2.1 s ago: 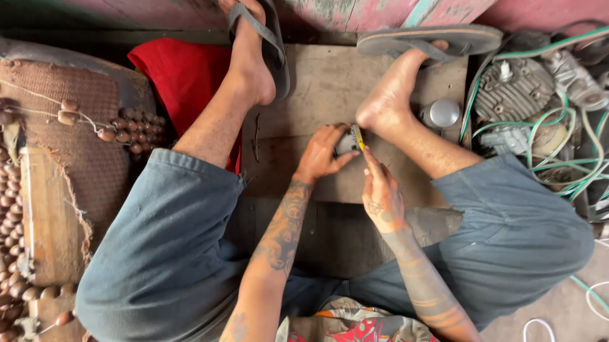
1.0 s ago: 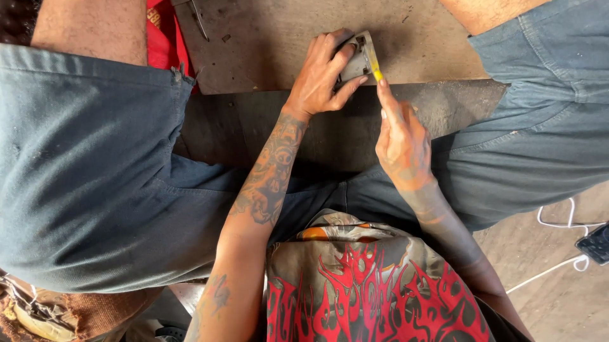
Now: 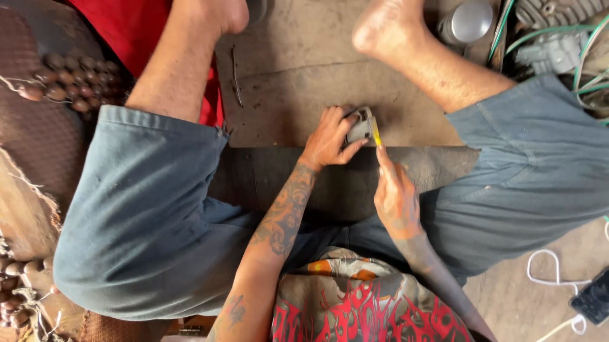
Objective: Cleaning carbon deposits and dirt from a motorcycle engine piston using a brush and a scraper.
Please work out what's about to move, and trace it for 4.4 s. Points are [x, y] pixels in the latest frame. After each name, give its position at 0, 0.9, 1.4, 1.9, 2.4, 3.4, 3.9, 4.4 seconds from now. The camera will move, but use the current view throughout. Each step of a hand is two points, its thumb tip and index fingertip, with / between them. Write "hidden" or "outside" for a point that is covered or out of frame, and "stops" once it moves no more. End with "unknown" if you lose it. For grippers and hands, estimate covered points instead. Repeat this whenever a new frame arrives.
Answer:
yellow-handled wire brush: [379, 143] [380, 147] [374, 137] [375, 136] [380, 144] [380, 147] [372, 123] [377, 149]
right hand: [383, 168]/[377, 145] [384, 173]/[379, 149] [378, 163]/[373, 138] [381, 165]/[375, 142] [387, 172]/[379, 145] [387, 175]/[378, 151] [379, 151]/[372, 126] [383, 175]/[375, 151]

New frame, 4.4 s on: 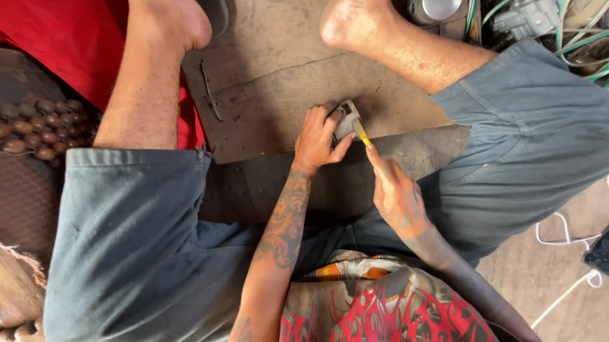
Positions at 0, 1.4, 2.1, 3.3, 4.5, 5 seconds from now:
yellow-handled wire brush: [367, 143] [360, 140] [361, 135] [357, 132] [360, 125] [404, 116]
left hand: [356, 133]/[343, 114] [352, 133]/[336, 114] [351, 130]/[334, 105] [351, 130]/[333, 105] [353, 131]/[332, 105] [342, 124]/[348, 96]
right hand: [378, 169]/[366, 146] [375, 165]/[359, 147] [377, 161]/[362, 140] [378, 161]/[358, 139] [379, 155]/[361, 130] [411, 138]/[409, 117]

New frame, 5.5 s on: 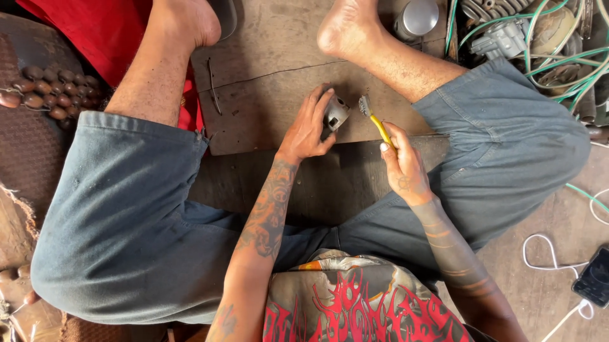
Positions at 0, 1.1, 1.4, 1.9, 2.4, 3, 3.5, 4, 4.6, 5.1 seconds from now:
yellow-handled wire brush: [379, 126] [355, 134] [351, 129] [347, 123] [354, 135] [351, 131] [347, 124] [354, 134] [351, 132] [349, 121]
left hand: [336, 130]/[334, 90] [343, 118]/[336, 83] [342, 116]/[336, 82] [343, 114]/[337, 82] [343, 117]/[337, 82] [345, 119]/[337, 83] [346, 117]/[337, 81] stops
right hand: [383, 144]/[380, 122] [367, 157]/[356, 136] [363, 154]/[352, 131] [360, 148]/[349, 126] [365, 160]/[354, 138] [363, 158]/[351, 135] [357, 149]/[347, 126] [363, 158]/[354, 137] [360, 158]/[351, 136] [358, 146]/[348, 123]

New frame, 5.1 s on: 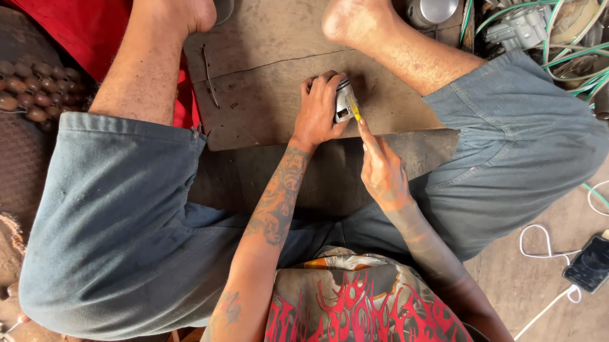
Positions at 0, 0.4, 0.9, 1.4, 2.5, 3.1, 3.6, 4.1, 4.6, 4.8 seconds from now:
yellow-handled wire brush: [359, 118] [357, 127] [361, 118] [365, 129] [364, 133] [363, 131] [359, 114] [364, 132] [362, 126] [360, 121]
right hand: [368, 144]/[359, 120] [367, 154]/[357, 131] [369, 144]/[361, 121] [374, 154]/[365, 131] [373, 160]/[364, 137] [372, 158]/[362, 134] [368, 141]/[359, 117] [373, 156]/[364, 133] [370, 149]/[360, 126] [370, 147]/[360, 122]

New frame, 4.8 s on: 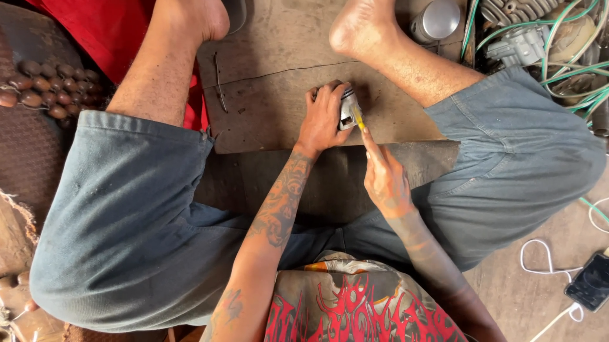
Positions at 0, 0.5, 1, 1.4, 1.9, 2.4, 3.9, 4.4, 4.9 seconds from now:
yellow-handled wire brush: [363, 127] [364, 140] [362, 116] [359, 124] [365, 129] [357, 121] [359, 128] [363, 139] [359, 134]
left hand: [357, 118]/[350, 83] [355, 120]/[350, 82] [356, 118]/[349, 82] [357, 117]/[349, 82] [357, 120]/[349, 83] [357, 120]/[350, 80] [346, 121]/[335, 89] stops
right hand: [371, 153]/[362, 129] [373, 166]/[364, 143] [371, 143]/[362, 119] [370, 150]/[360, 126] [377, 155]/[366, 132] [367, 149]/[357, 125] [370, 154]/[360, 131] [374, 163]/[365, 142] [368, 158]/[358, 136]

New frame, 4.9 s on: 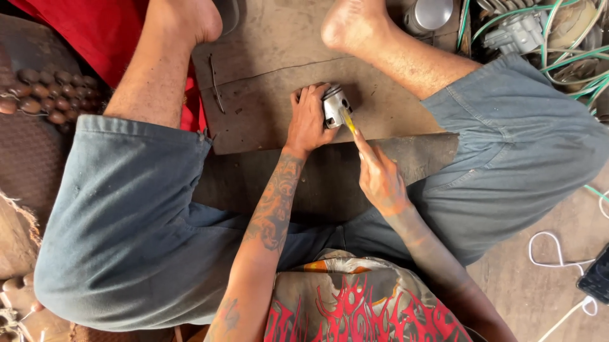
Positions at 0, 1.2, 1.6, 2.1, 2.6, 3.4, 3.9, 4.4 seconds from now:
right hand: [363, 154]/[353, 132] [360, 151]/[349, 130] [367, 163]/[355, 143] [359, 148]/[346, 127] [366, 151]/[357, 129] [367, 161]/[356, 139] [362, 151]/[351, 129] [367, 145]/[360, 121]

